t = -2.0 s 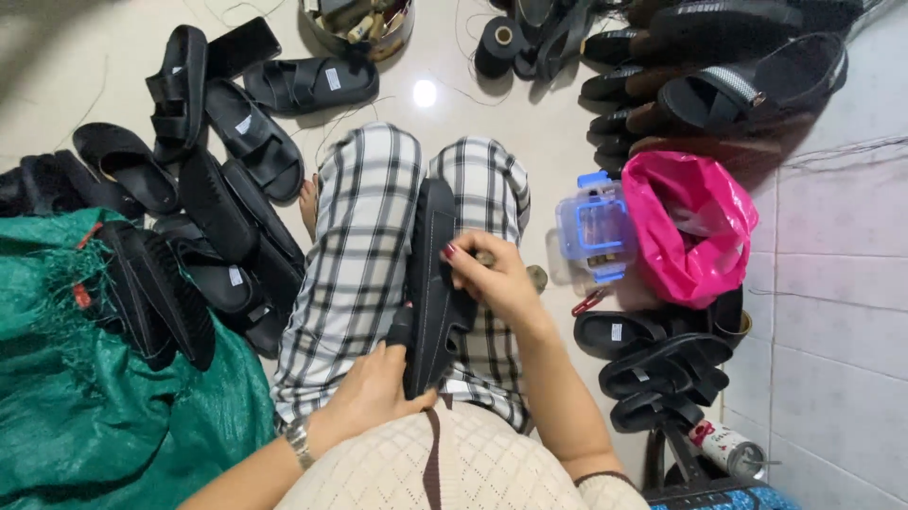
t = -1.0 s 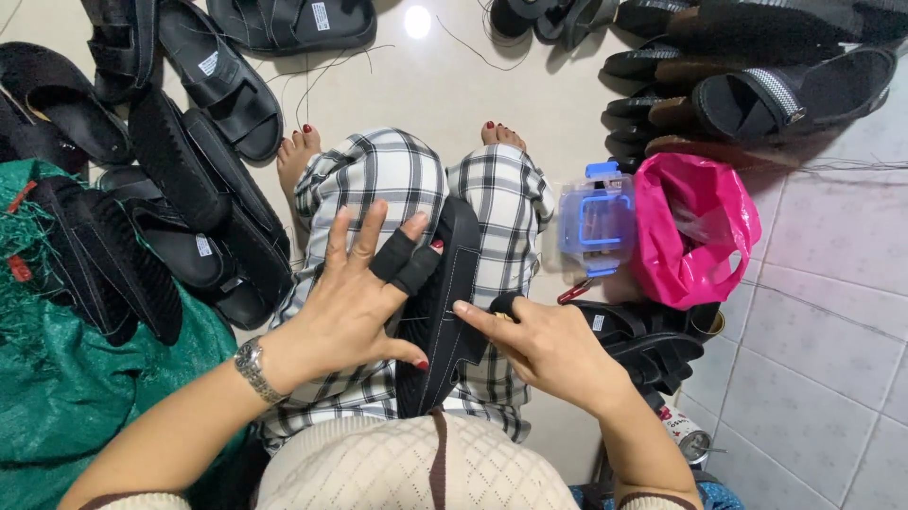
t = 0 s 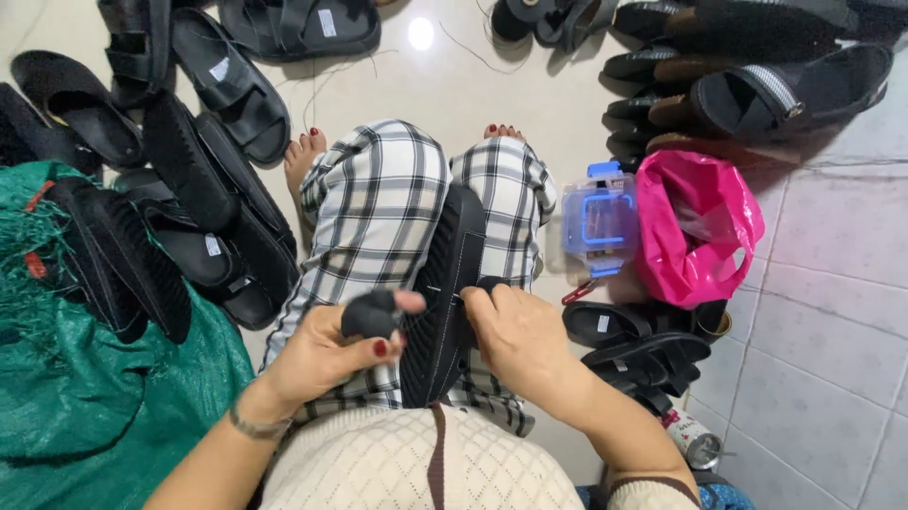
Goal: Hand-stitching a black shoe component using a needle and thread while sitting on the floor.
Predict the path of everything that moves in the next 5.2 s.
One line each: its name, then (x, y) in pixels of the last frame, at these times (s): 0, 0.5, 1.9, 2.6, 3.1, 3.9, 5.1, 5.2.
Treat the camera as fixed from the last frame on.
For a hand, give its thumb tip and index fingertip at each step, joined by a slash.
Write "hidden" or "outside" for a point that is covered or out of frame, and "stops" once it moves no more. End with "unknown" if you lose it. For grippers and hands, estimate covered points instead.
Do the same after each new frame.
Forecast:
wooden-handled stitching awl: (468, 297) (487, 318) (557, 291) (526, 335) (510, 270) (492, 296) (465, 293) (464, 291)
thin sewing thread: (431, 293) hidden (471, 284) (464, 314) (455, 296) hidden (427, 286) (431, 291)
left hand: (391, 349)/(398, 346) (463, 341)/(408, 322) (317, 273)/(300, 245) (396, 370)/(368, 377) (408, 348)/(377, 371) (416, 340)/(423, 220) (418, 305)/(419, 287) (430, 323)/(427, 303)
right hand: (472, 307)/(470, 302) (512, 328)/(471, 298) (534, 287)/(534, 274) (494, 334)/(495, 334) (480, 261)/(486, 271) (499, 314)/(468, 283) (472, 299)/(471, 294) (474, 295)/(468, 285)

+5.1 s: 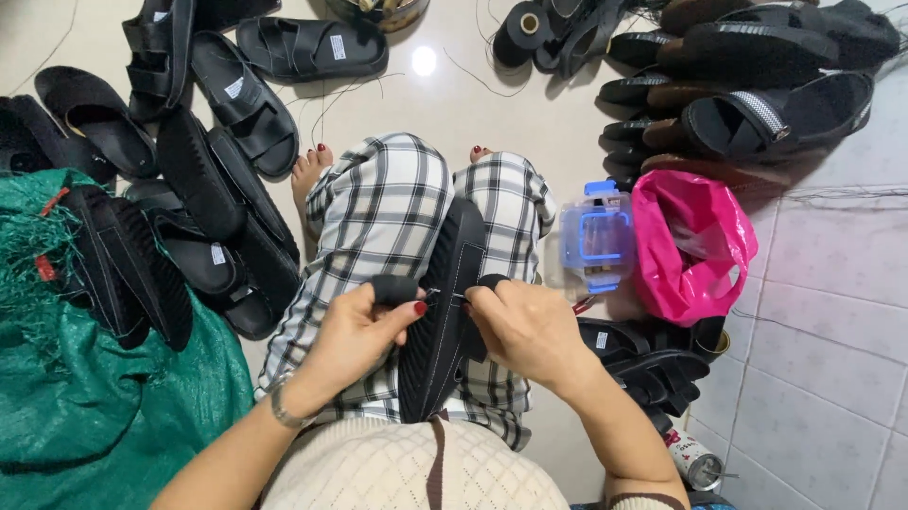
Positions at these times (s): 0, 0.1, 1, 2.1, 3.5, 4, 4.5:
wooden-handled stitching awl: (468, 297) (467, 295) (510, 328) (510, 328) (516, 273) (499, 297) (499, 299)
thin sewing thread: (431, 292) (436, 296) (461, 306) (469, 300) (463, 286) hidden hidden
left hand: (423, 309)/(424, 292) (434, 327)/(431, 309) (446, 344)/(434, 269) (444, 343)/(435, 285) (422, 351)/(388, 374) (371, 285)/(348, 226) (433, 346)/(446, 233)
right hand: (475, 304)/(474, 299) (477, 300)/(471, 290) (478, 340)/(481, 342) (517, 330)/(512, 320) (482, 252)/(483, 257) (506, 312)/(473, 285) (509, 311)/(473, 289)

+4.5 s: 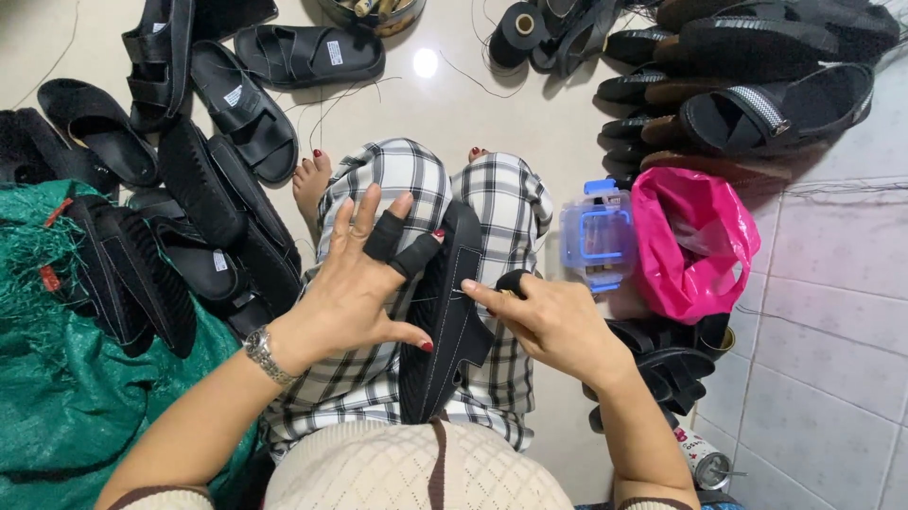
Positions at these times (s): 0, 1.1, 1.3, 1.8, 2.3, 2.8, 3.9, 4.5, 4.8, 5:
wooden-handled stitching awl: (491, 296) (463, 286) (463, 286) (531, 327) (499, 323) (656, 278) (571, 238) (493, 295) (495, 294) (502, 298)
thin sewing thread: hidden (429, 283) (431, 283) (459, 294) (457, 293) (453, 301) (460, 287) hidden hidden hidden
left hand: (427, 345)/(437, 232) (407, 323)/(421, 311) (426, 305)/(426, 288) (421, 336)/(387, 258) (417, 324)/(404, 307) (233, 265)/(212, 272) (320, 373)/(320, 371) (421, 341)/(435, 225) (429, 341)/(443, 227) (437, 344)/(450, 229)
right hand: (501, 308)/(464, 287) (471, 294)/(470, 285) (475, 293)/(471, 284) (487, 342)/(504, 280) (510, 329)/(495, 299) (651, 262)/(664, 229) (548, 246)/(552, 222) (503, 316)/(467, 285) (506, 314)/(466, 282) (510, 321)/(470, 280)

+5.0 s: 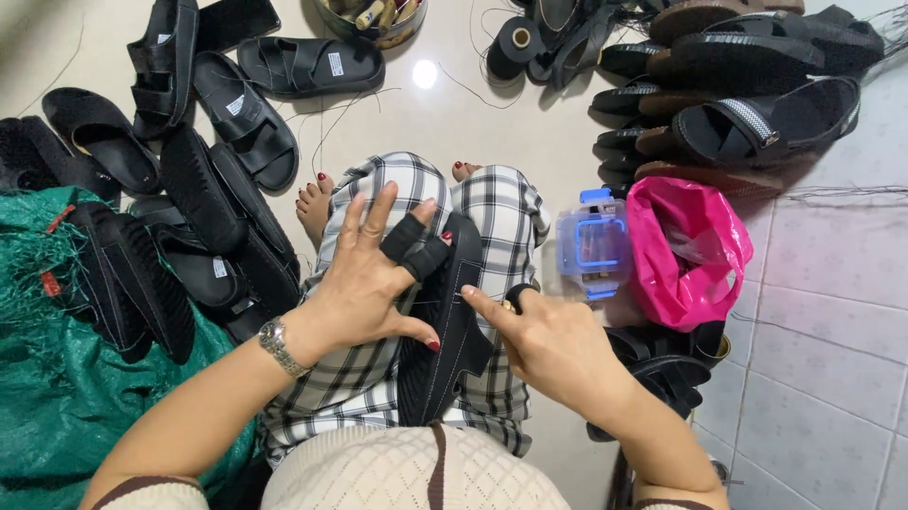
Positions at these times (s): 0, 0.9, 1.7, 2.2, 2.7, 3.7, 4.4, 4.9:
wooden-handled stitching awl: (502, 305) (467, 295) (514, 313) (544, 314) (574, 308) (524, 259) (497, 294) (503, 294)
thin sewing thread: hidden (433, 290) (454, 298) (466, 298) (466, 291) (466, 279) hidden hidden
left hand: (437, 349)/(451, 236) (416, 322)/(427, 302) (437, 352)/(420, 277) (445, 344)/(425, 272) (374, 301)/(356, 314) (416, 348)/(376, 367) (407, 327)/(406, 220) (437, 337)/(447, 238)
right hand: (510, 327)/(471, 286) (477, 303)/(478, 298) (474, 321)/(472, 316) (513, 341)/(513, 336) (574, 271)/(561, 281) (492, 253)/(494, 256) (502, 311)/(471, 281) (516, 317)/(476, 278)

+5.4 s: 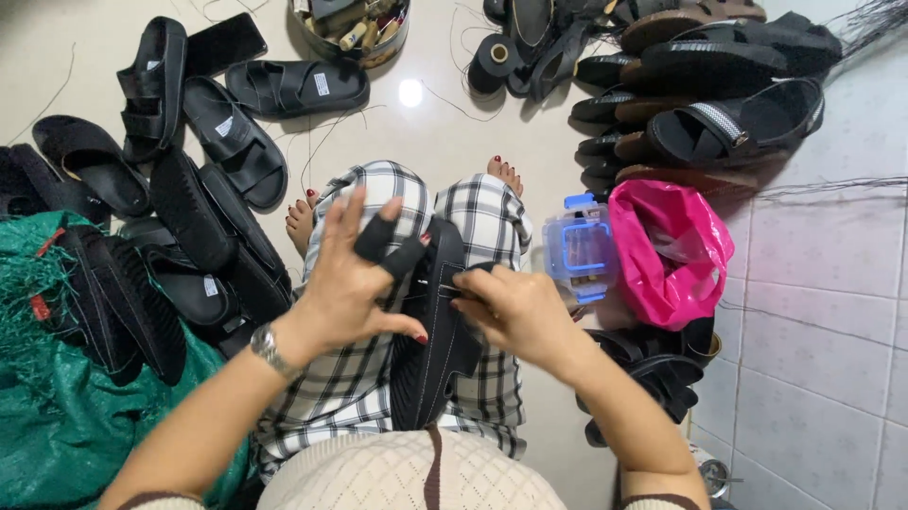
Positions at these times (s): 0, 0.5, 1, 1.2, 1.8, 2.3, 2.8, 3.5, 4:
wooden-handled stitching awl: (461, 290) (463, 294) (531, 334) (514, 305) (507, 310) (512, 307) (535, 272) (493, 293) (497, 290)
thin sewing thread: hidden (430, 289) (454, 295) (453, 297) (457, 294) (454, 291) (461, 275) hidden hidden
left hand: (432, 335)/(424, 243) (419, 307)/(419, 289) (418, 328)/(361, 253) (432, 338)/(393, 262) (405, 325)/(396, 320) (404, 325)/(361, 338) (425, 332)/(379, 354) (404, 321)/(398, 219) (431, 331)/(438, 243)
right hand: (463, 302)/(462, 282) (470, 300)/(469, 289) (493, 343)/(495, 281) (480, 308)/(479, 305) (486, 291)/(487, 280) (474, 308)/(476, 268) (504, 257)/(501, 267) (494, 307)/(465, 274) (504, 307)/(466, 275)

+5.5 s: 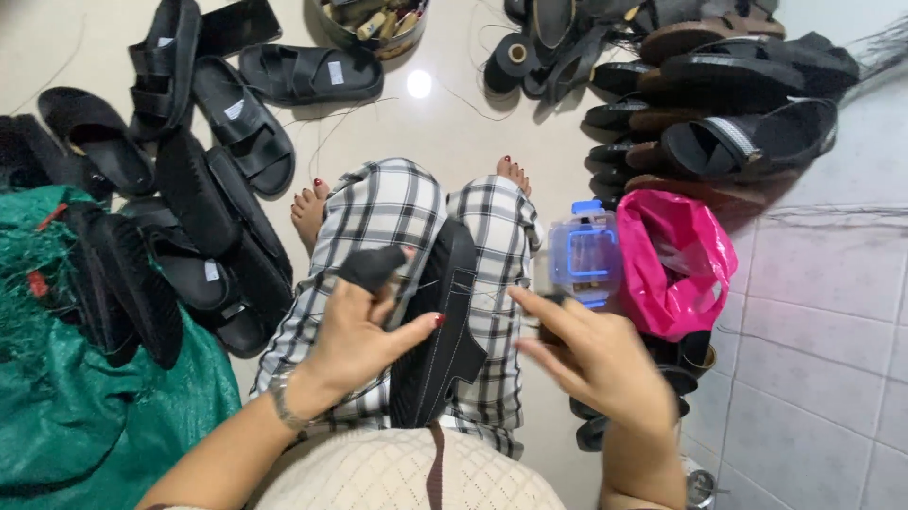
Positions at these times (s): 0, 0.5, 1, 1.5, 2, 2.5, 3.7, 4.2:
wooden-handled stitching awl: (549, 337) (514, 326) (645, 287) (541, 288) (543, 256) (500, 286) (477, 277) (472, 280)
thin sewing thread: (477, 295) (467, 288) (453, 283) (458, 284) (463, 274) hidden (437, 272) (438, 273)
left hand: (439, 322)/(409, 261) (427, 311)/(418, 268) (252, 250)/(246, 228) (414, 328)/(419, 348) (386, 355)/(345, 372) (428, 328)/(432, 231) (419, 290)/(403, 282) (436, 315)/(434, 296)
right hand: (522, 343)/(508, 291) (511, 334)/(495, 317) (638, 266)/(645, 227) (520, 293)/(512, 303) (510, 244)/(512, 246) (499, 299)/(472, 276) (482, 293)/(486, 282) (480, 285)/(475, 272)

